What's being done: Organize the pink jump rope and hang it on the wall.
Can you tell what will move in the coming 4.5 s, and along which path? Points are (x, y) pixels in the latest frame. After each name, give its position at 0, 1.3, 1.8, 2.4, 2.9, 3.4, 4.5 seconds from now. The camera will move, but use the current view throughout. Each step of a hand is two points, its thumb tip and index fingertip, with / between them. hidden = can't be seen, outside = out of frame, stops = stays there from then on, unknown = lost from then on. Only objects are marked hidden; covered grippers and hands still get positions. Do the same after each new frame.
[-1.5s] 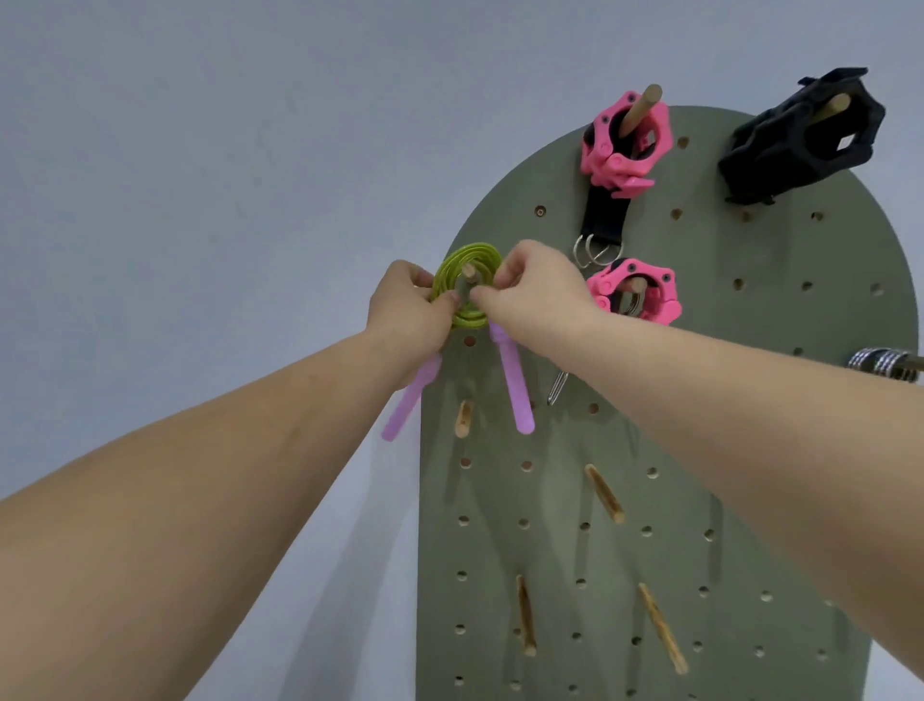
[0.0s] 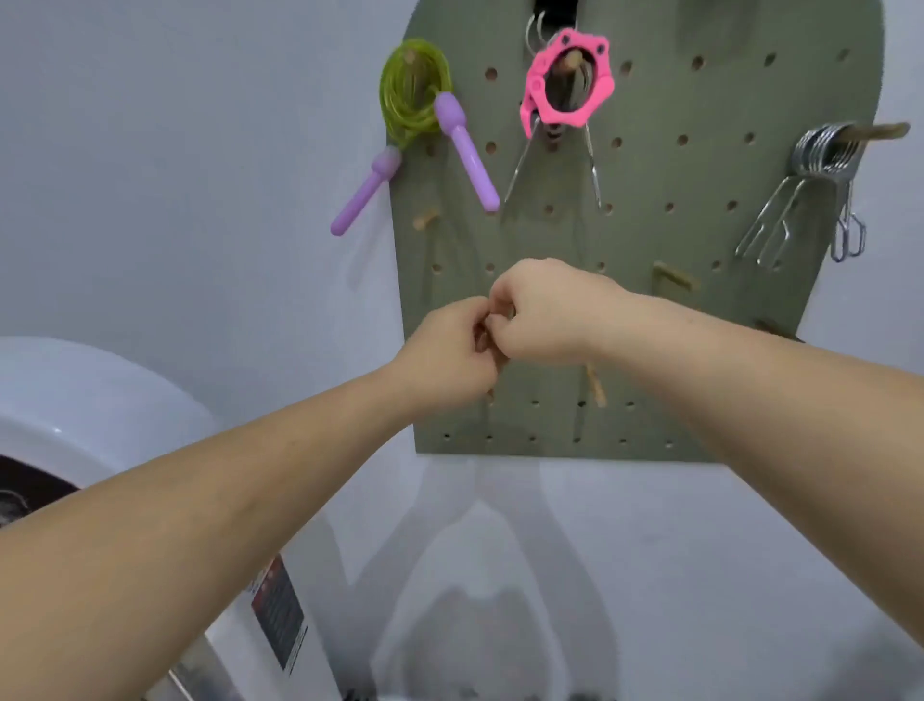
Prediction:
left hand: (492, 346)/(492, 347) outside outside outside outside outside outside
right hand: (495, 325)/(500, 340) outside outside outside outside outside outside

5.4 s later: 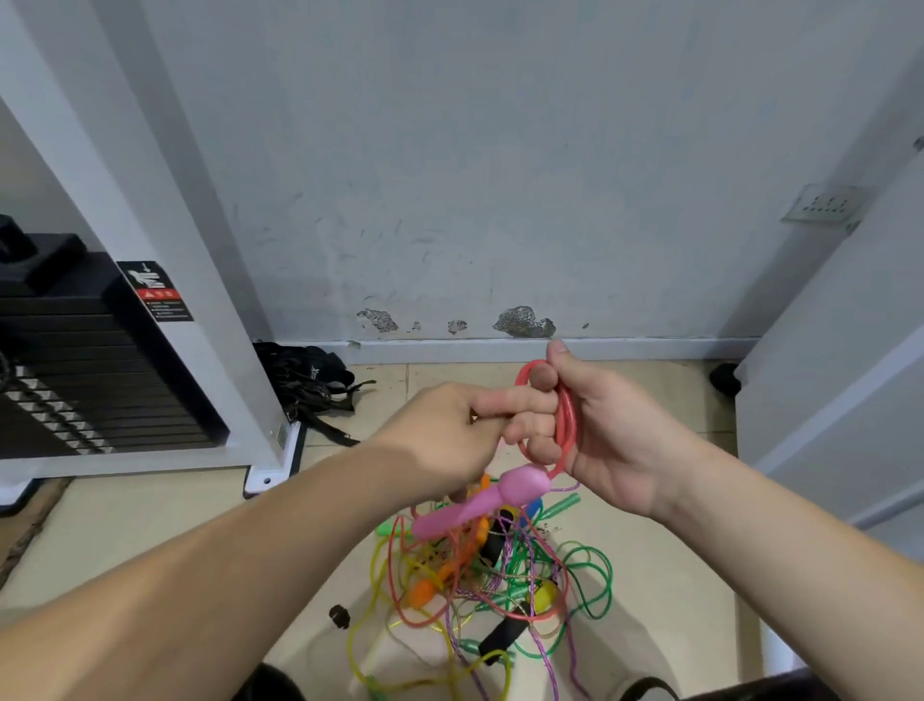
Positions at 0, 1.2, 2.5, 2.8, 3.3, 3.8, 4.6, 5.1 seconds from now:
pink jump rope with pink handles: (541, 455) (532, 453) (553, 422) (555, 423) (531, 426) (572, 399) (529, 435) (564, 399)
left hand: (495, 413)/(513, 442) (490, 392)/(475, 441) (511, 440)/(499, 485) (558, 486)/(532, 488) (489, 357)/(443, 378) (528, 474)/(513, 503) (478, 367)/(481, 391) (511, 471)/(505, 515)
right hand: (552, 340)/(550, 383) (514, 369)/(528, 397) (567, 332)/(557, 368) (565, 327)/(554, 361) (521, 336)/(507, 412) (576, 325)/(564, 343) (504, 364)/(521, 407) (578, 333)/(566, 361)

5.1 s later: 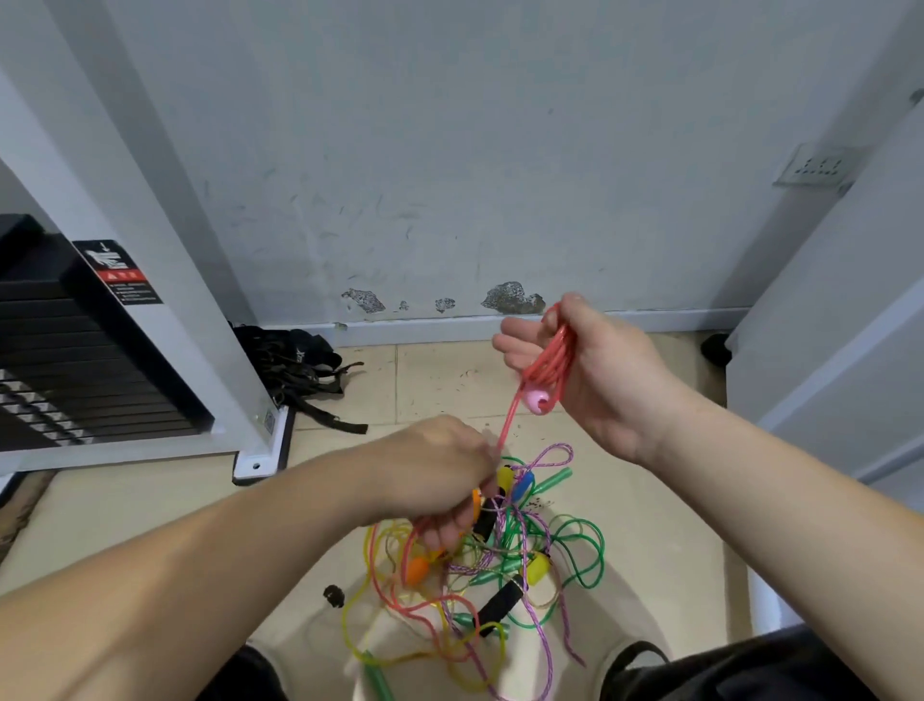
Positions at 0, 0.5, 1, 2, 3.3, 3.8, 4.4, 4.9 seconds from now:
pink jump rope with pink handles: (546, 370) (510, 404) (524, 376) (497, 403) (503, 426) (533, 376) (514, 367) (506, 418)
left hand: (493, 445)/(488, 489) (445, 316)/(431, 342) (475, 376)/(483, 418) (457, 328)/(441, 340) (458, 323)/(442, 320) (475, 418)/(468, 462) (501, 413)/(490, 425) (461, 343)/(444, 385)
right hand: (559, 300)/(546, 329) (481, 332)/(471, 395) (534, 304)/(529, 351) (465, 324)/(463, 399) (456, 343)/(466, 406) (539, 304)/(530, 347) (491, 337)/(511, 372) (471, 364)/(494, 404)

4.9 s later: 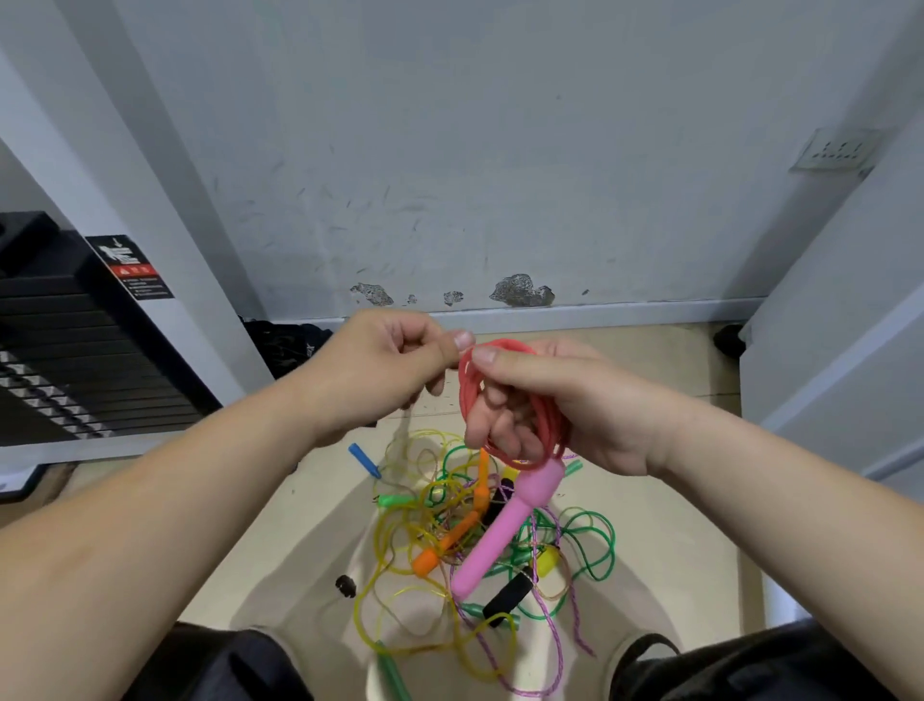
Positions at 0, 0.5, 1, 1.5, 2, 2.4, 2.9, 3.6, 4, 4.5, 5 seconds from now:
pink jump rope with pink handles: (514, 408) (559, 357) (533, 362) (553, 345) (534, 370) (503, 376) (475, 360) (427, 320) (427, 340) (471, 367) (467, 339)
left hand: (468, 334)/(451, 375) (529, 433)/(521, 464) (499, 420)/(513, 388) (533, 465)/(518, 439) (519, 373)/(528, 366) (502, 371)/(481, 367) (483, 346)/(476, 342) (413, 304)/(410, 298) (413, 342)/(415, 336) (461, 376)/(484, 376) (465, 330)/(479, 324)
right hand: (478, 353)/(501, 393) (558, 289)/(534, 316) (511, 325)/(506, 340) (578, 245)/(578, 339) (535, 280)/(560, 354) (510, 302)/(513, 373) (505, 321)/(496, 369) (512, 382)/(501, 384) (524, 356)/(504, 348) (549, 303)/(544, 301) (512, 298)/(541, 282)

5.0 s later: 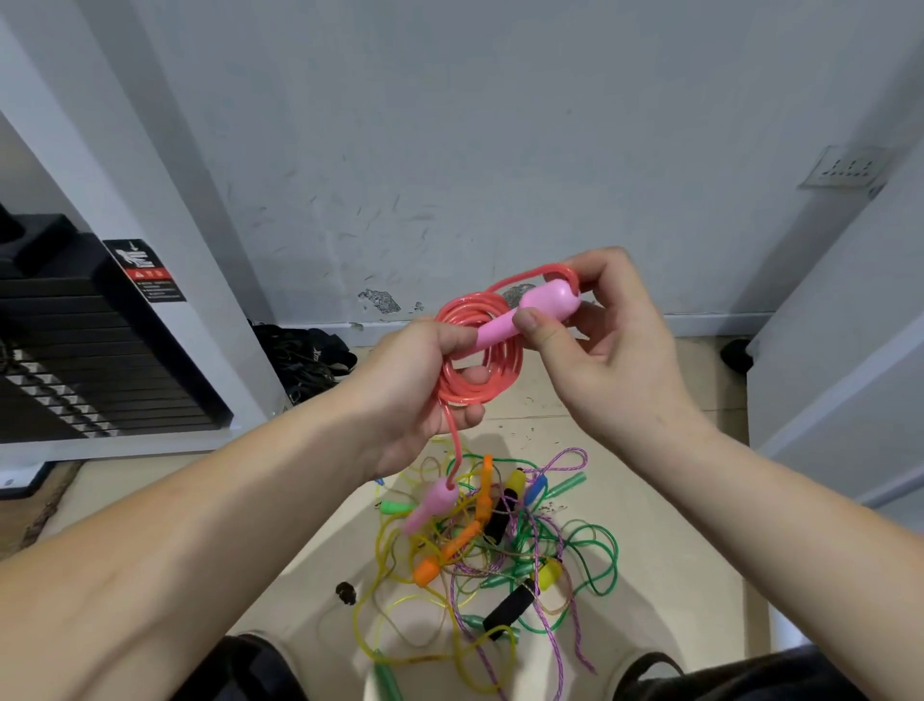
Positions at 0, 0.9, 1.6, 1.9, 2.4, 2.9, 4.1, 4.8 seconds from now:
pink jump rope with pink handles: (476, 350) (511, 365) (473, 335) (442, 315) (480, 383) (538, 376) (513, 416) (530, 415)
left hand: (474, 341)/(488, 335) (511, 345)/(525, 343) (463, 315)/(457, 320) (429, 303)/(413, 298) (478, 366)/(478, 361) (479, 388)/(500, 379) (436, 313)/(404, 281) (535, 401)/(531, 322)
right hand: (522, 311)/(552, 296) (495, 373)/(491, 353) (523, 405)/(502, 389) (513, 366)/(515, 392) (495, 385)/(479, 411) (538, 307)/(537, 397) (506, 351)/(521, 413) (511, 335)/(504, 397)

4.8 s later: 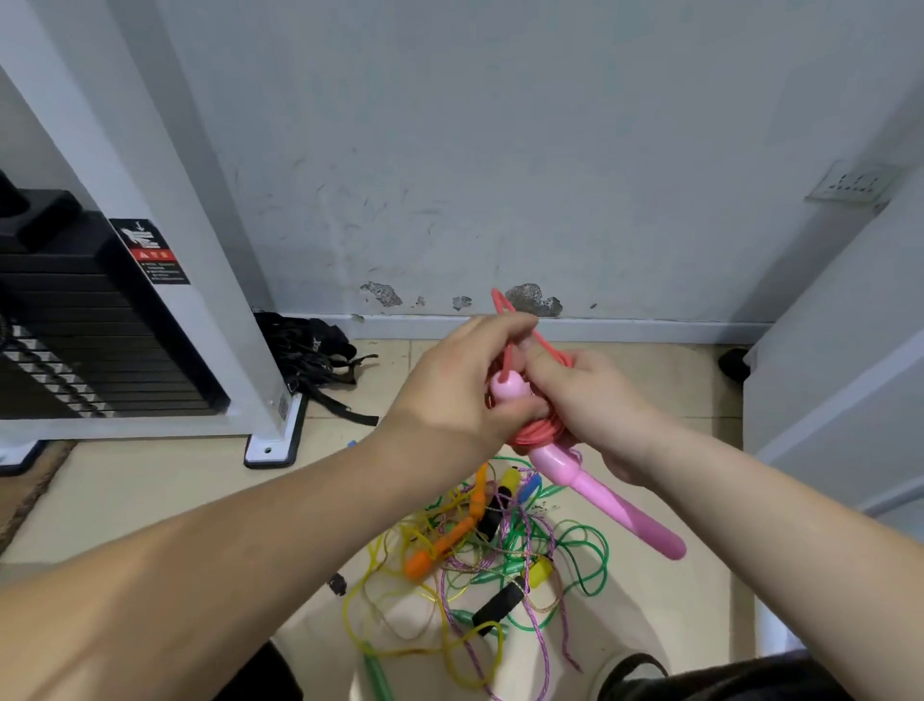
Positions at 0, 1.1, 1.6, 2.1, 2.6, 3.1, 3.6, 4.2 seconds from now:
pink jump rope with pink handles: (533, 412) (547, 359) (542, 365) (568, 340) (532, 365) (468, 340) (491, 366) (530, 375)
left hand: (539, 399)/(538, 319) (557, 350)/(575, 375) (525, 389)/(536, 380) (481, 406)/(485, 395) (533, 411)/(538, 408) (463, 312)/(450, 351) (500, 329)/(506, 359) (503, 311)/(472, 402)
right hand: (517, 332)/(507, 394) (573, 280)/(499, 344) (552, 302)/(511, 368) (594, 278)/(590, 351) (549, 303)/(547, 369) (508, 357)/(520, 392) (508, 372)/(483, 408) (535, 292)/(566, 374)

